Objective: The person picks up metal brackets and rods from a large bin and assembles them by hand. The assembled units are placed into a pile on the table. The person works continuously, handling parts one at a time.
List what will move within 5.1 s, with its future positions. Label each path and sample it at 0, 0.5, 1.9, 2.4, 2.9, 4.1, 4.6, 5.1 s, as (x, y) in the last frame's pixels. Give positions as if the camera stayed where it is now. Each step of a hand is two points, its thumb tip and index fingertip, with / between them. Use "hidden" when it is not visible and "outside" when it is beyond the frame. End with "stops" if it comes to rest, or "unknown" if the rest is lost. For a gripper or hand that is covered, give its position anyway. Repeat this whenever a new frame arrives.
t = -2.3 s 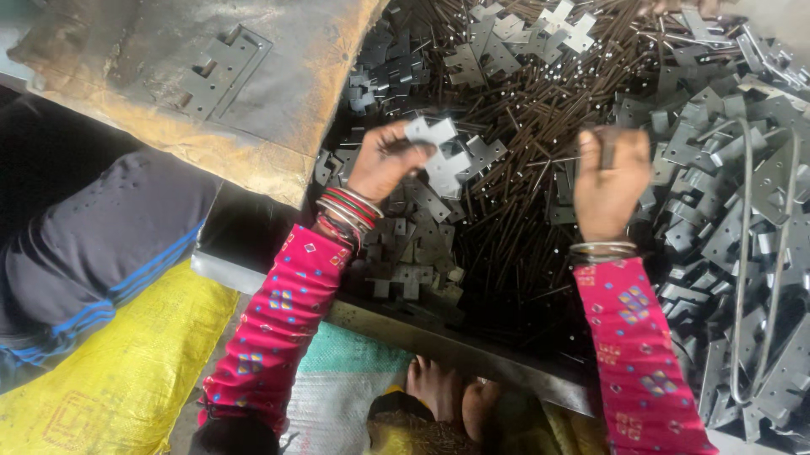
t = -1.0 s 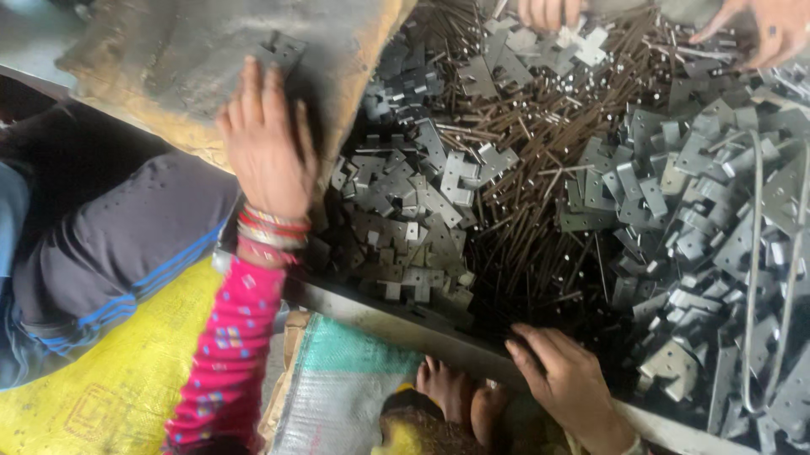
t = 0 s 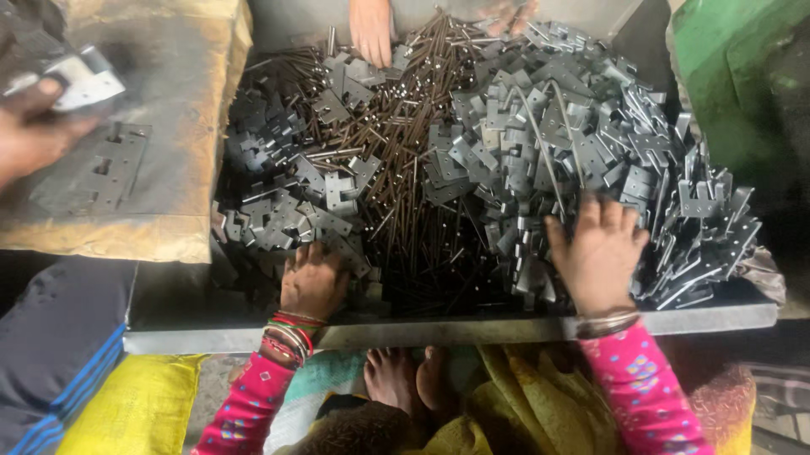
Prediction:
bent metal hook rake: (557, 145) (520, 155) (309, 287) (273, 213) (348, 244) (546, 112) (508, 167) (464, 134)
left hand: (349, 280)/(337, 255) (352, 277)/(337, 255) (264, 296)/(255, 293) (265, 299)/(258, 296) (274, 292)/(266, 288) (477, 167)/(480, 123) (462, 204)/(468, 165) (431, 201)/(419, 156)
right hand: (550, 223)/(590, 200) (536, 216)/(570, 186) (401, 280)/(358, 254) (346, 227)/(327, 188) (434, 261)/(405, 232) (449, 324)/(467, 322) (455, 316)/(467, 315) (463, 315)/(472, 311)

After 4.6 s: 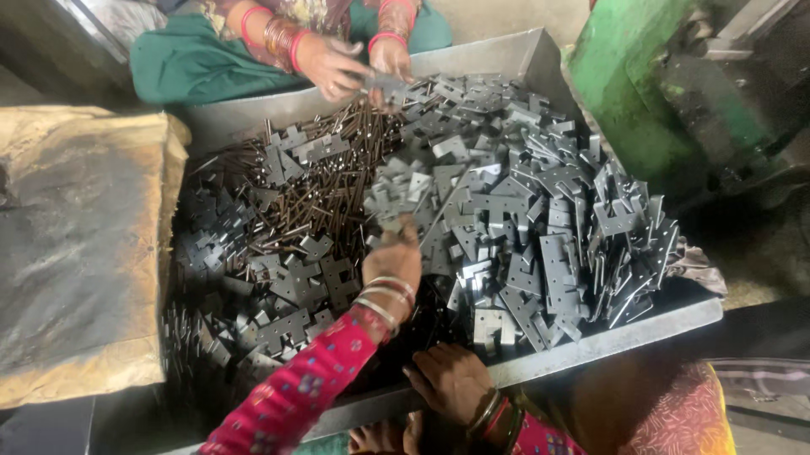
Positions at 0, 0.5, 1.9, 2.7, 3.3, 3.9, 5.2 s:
bent metal hook rake: (427, 212) (358, 200) (317, 288) stops
steel hinge bracket: hidden hidden hidden (342, 330) (302, 307) (315, 315) (84, 276)
steel hinge bracket: hidden hidden hidden (419, 339) (428, 318) (405, 326) hidden
thin metal rod: hidden hidden (396, 321) (415, 319) (426, 317) (391, 349) hidden
left hand: (402, 252)/(398, 214) (366, 260)/(345, 222) (329, 328)/(316, 307) (312, 327)/(316, 310) (249, 328)/(271, 314) (294, 332)/(286, 317) (68, 296)/(49, 288)
right hand: (410, 371)/(422, 366) (417, 368)/(425, 361) (406, 326)/(409, 314) (419, 348)/(422, 328) (420, 332)/(428, 316) (384, 313)/(367, 308) (378, 327)/(368, 319)

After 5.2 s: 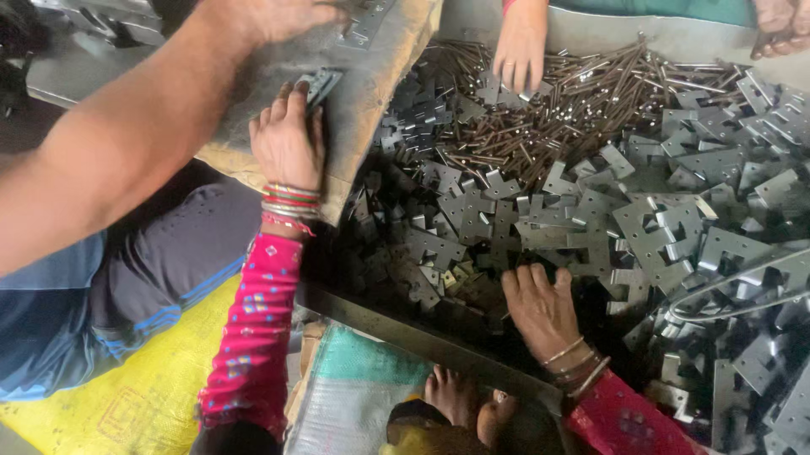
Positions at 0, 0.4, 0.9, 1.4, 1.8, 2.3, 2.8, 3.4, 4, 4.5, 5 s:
steel hinge bracket: (316, 88) (290, 95) (290, 95) (290, 95) (290, 95) (290, 95) (290, 95) (290, 95) (290, 95) hidden hidden
steel hinge bracket: hidden hidden (444, 222) (442, 239) (441, 236) (499, 275) (476, 264) (474, 262) (470, 258) (471, 264) (447, 232)
steel hinge bracket: hidden hidden (657, 315) (521, 322) (577, 295) (531, 276) hidden hidden hidden hidden hidden
thin metal rod: hidden (526, 281) (543, 289) (557, 297) (524, 319) hidden hidden hidden hidden hidden hidden
steel hinge bracket: hidden hidden hidden hidden hidden hidden hidden (709, 276) (519, 303) (532, 316) (597, 316)
left hand: (313, 100)/(305, 84) (441, 243)/(450, 223) (443, 208)/(430, 199) (442, 232)/(445, 228) (443, 225)/(445, 228) (505, 289)/(498, 254) (462, 286)/(465, 256) (457, 283)/(456, 254) (453, 280)/(454, 252) (456, 285)/(458, 256) (433, 259)/(438, 230)
right hand: (519, 291)/(513, 278) (535, 286)/(540, 283) (689, 308)/(648, 295) (540, 330)/(541, 333) (553, 299)/(555, 281) (525, 264)/(505, 260) (567, 263)/(567, 251) (776, 253)/(763, 264) (540, 311)/(536, 299) (546, 337)/(546, 313) (583, 314)/(576, 297)

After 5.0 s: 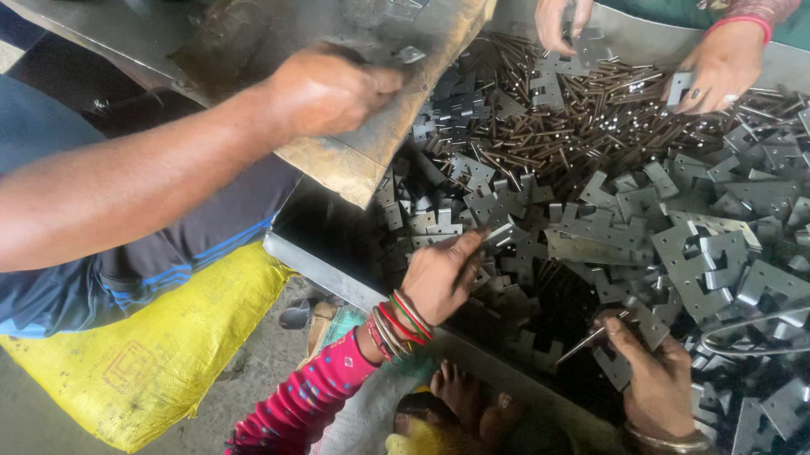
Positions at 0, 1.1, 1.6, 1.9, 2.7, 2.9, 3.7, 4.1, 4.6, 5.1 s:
steel hinge bracket: (494, 238) (342, 77) (343, 80) (343, 80) (343, 80) (343, 80) (343, 80) (343, 80) (343, 80) hidden
steel hinge bracket: (629, 344) (585, 328) (608, 347) (597, 348) (580, 324) (550, 273) hidden hidden hidden hidden
thin metal rod: (587, 340) hidden (575, 357) (575, 342) (561, 314) hidden hidden hidden hidden hidden
steel hinge bracket: hidden hidden hidden (540, 293) (530, 248) (526, 262) (493, 225) (334, 33) (323, 52) (323, 52)
steel hinge bracket: hidden hidden hidden hidden hidden hidden (588, 217) (635, 305) (579, 306) (541, 306)
left hand: (476, 263)/(486, 234) (384, 116)/(375, 82) (521, 292)/(526, 284) (526, 295)/(531, 280) (500, 273)/(507, 239) (523, 311)/(524, 272) (464, 252)/(475, 223) (305, 58)/(314, 34) (510, 229)/(496, 225) (503, 277)/(504, 243)
right hand: (614, 340)/(608, 322) (563, 335)/(560, 328) (606, 326)/(594, 317) (601, 319)/(574, 314) (572, 312)/(553, 299) (535, 312)/(544, 276) (566, 221)/(590, 210) (612, 305)/(606, 291) (555, 361)/(557, 340) (551, 326)/(558, 315)

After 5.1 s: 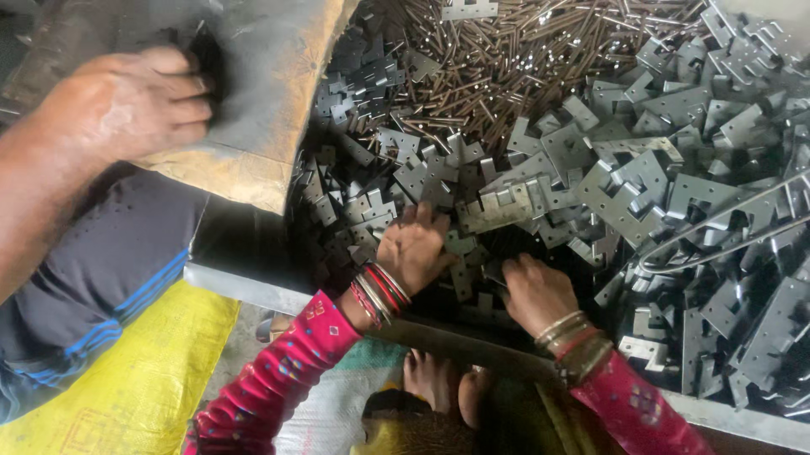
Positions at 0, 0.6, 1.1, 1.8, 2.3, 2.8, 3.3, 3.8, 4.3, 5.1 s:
steel hinge bracket: (496, 274) (487, 288) (531, 271) hidden hidden hidden hidden hidden hidden hidden
steel hinge bracket: hidden (433, 229) (410, 229) (394, 210) (172, 93) (203, 102) stops
steel hinge bracket: hidden hidden hidden hidden (491, 221) (503, 232) (500, 235) (557, 235) (483, 256) (523, 277)
thin metal rod: hidden hidden hidden hidden hidden hidden hidden (540, 242) (525, 253) (505, 269)
steel hinge bracket: hidden hidden hidden hidden hidden hidden hidden (445, 217) (428, 220) (434, 225)
left hand: (449, 258)/(441, 223) (404, 214)/(404, 210) (398, 208)/(406, 206) (385, 243)/(383, 199) (210, 105)/(181, 60) (434, 258)/(442, 239) (453, 270)/(458, 256) (438, 218)/(433, 206) (428, 209)/(427, 204) (436, 216)/(430, 201)
right hand: (509, 292)/(514, 279) (488, 306)/(494, 286) (519, 252)/(495, 243) (484, 224)/(476, 191) (494, 243)/(500, 231) (537, 242)/(533, 230) (529, 246)/(525, 234) (587, 229)/(553, 221) (476, 267)/(489, 259) (519, 234)/(497, 231)

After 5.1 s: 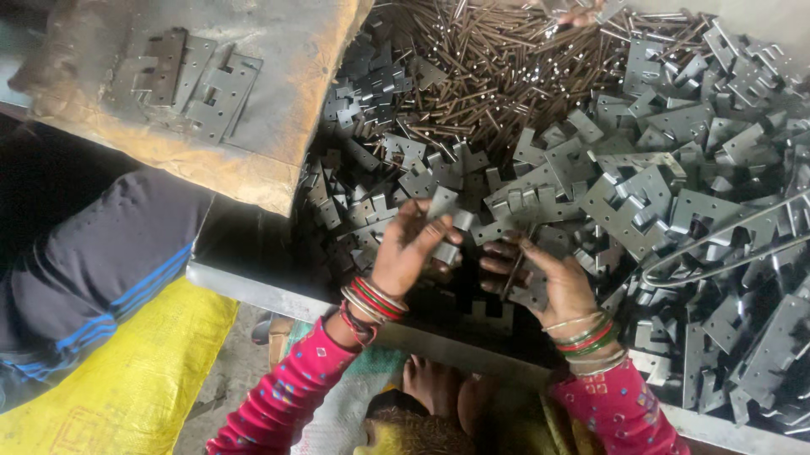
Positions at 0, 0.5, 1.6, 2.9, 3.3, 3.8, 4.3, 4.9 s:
steel hinge bracket: (447, 225) (418, 198) (225, 90) (225, 90) (225, 90) hidden hidden hidden
steel hinge bracket: hidden (487, 224) (601, 249) (484, 235) hidden hidden hidden hidden
steel hinge bracket: hidden hidden hidden (460, 249) (448, 227) (216, 17) (241, 52) (222, 92)
left hand: (449, 217)/(442, 202) (400, 234)/(401, 200) (445, 259)/(449, 242) (467, 281)/(461, 236) (426, 258)/(428, 222) (192, 68)/(192, 24) (284, 82)/(276, 69) (415, 243)/(421, 235)
right hand: (530, 238)/(507, 234) (505, 248)/(494, 220) (604, 232)/(587, 226) (485, 243)/(469, 232) (509, 237)/(524, 216) (513, 237)/(531, 216) (513, 234)/(527, 211) (558, 221)/(569, 222)

